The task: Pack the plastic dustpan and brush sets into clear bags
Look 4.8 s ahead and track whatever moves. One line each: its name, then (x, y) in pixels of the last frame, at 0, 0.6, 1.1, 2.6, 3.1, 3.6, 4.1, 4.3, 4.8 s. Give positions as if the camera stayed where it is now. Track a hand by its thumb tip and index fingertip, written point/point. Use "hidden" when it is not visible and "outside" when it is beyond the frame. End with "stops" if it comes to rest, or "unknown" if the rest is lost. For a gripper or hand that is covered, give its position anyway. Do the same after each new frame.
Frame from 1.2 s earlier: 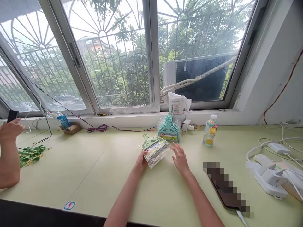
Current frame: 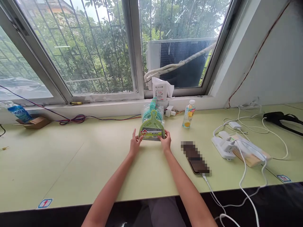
light green plastic dustpan: (153, 128) (151, 120) stops
green hand brush with gray bristles: (153, 128) (151, 120) stops
clear plastic bag: (153, 128) (151, 120) stops
yellow-green label card: (152, 134) (151, 125) stops
left hand: (144, 137)/(140, 131) (143, 124)/(141, 123) (138, 128)/(136, 126) unknown
right hand: (158, 136)/(163, 131) (159, 125)/(161, 121) (203, 161)/(198, 157) unknown

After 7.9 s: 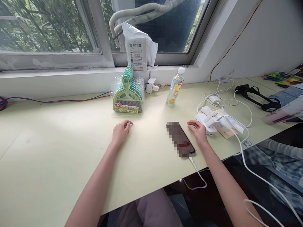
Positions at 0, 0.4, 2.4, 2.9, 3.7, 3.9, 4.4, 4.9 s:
light green plastic dustpan: (127, 98) (127, 98) (127, 98) (127, 98) (130, 112) (133, 124) (128, 120) (119, 113)
green hand brush with gray bristles: (127, 100) (127, 100) (127, 100) (127, 100) (130, 113) (133, 123) (128, 120) (119, 113)
clear plastic bag: (127, 98) (127, 98) (127, 98) (127, 98) (130, 113) (132, 124) (128, 122) (119, 115)
yellow-green label card: (126, 108) (126, 108) (126, 108) (126, 108) (132, 124) (133, 132) (130, 133) (123, 125)
left hand: (129, 123)/(132, 125) (129, 123)/(132, 125) (131, 125)/(133, 125) (130, 124)/(133, 124) (128, 125)/(132, 120) (116, 121)/(114, 116) (122, 123)/(123, 121) unknown

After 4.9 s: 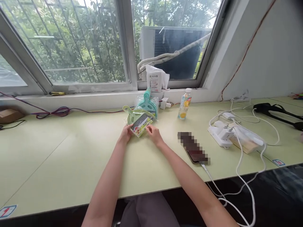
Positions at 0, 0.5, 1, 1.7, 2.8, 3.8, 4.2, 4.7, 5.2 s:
light green plastic dustpan: (139, 120) (143, 120) (138, 129) (144, 125) (133, 127) (146, 130) (149, 129) (138, 136) (138, 136)
green hand brush with gray bristles: (139, 120) (143, 120) (139, 129) (144, 125) (134, 128) (145, 130) (159, 135) (166, 137) (166, 141)
clear plastic bag: (139, 121) (142, 121) (127, 126) (121, 120) stops
yellow-green label card: (143, 126) (147, 126) (144, 132) (147, 130) (147, 145) stops
black smartphone: (193, 148) (193, 148) (193, 148) (193, 148) (188, 145) (202, 141) stops
right hand: (147, 128)/(146, 130) (149, 126)/(152, 125) (146, 130)/(148, 128) (149, 128)/(150, 127) (181, 144)/(191, 135) (148, 128)/(149, 124) (154, 124)/(157, 126) (163, 130)/(162, 130) (160, 134)/(162, 134)

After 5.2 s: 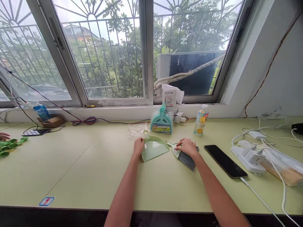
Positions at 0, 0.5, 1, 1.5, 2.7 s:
light green plastic dustpan: (153, 148) (157, 143) (170, 151) (170, 154) (159, 140)
green hand brush with gray bristles: (182, 156) (181, 144) (170, 151) (170, 153) (160, 141)
yellow-green label card: (168, 156) (168, 156) (168, 156) (168, 156) (174, 152)
left hand: (145, 141)/(145, 142) (151, 133)/(152, 136) (167, 142)/(167, 143) (167, 144)/(168, 146) (158, 140)/(153, 138)
right hand: (176, 148)/(177, 148) (177, 136)/(180, 137) (168, 138)/(171, 136) unknown

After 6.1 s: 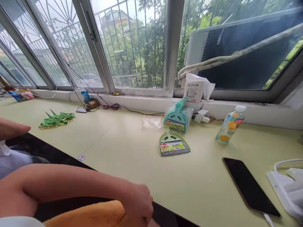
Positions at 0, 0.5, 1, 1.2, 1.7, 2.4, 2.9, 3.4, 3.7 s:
light green plastic dustpan: (173, 143) (173, 143) (173, 143) (173, 143) (173, 143) (181, 134) (176, 125) stops
green hand brush with gray bristles: (173, 143) (173, 143) (173, 143) (173, 143) (173, 143) (180, 134) (175, 125) stops
yellow-green label card: (172, 146) (172, 146) (172, 146) (172, 146) (172, 146) (179, 143) (178, 134) (179, 131) (180, 130)
orange plush cushion: (92, 218) outside outside outside (151, 211) (163, 197) stops
left hand: outside/(138, 224) outside outside outside outside/(167, 226) (175, 136)/(174, 127) (171, 129)/(170, 123) (173, 129)/(171, 124) (174, 131)/(172, 124)

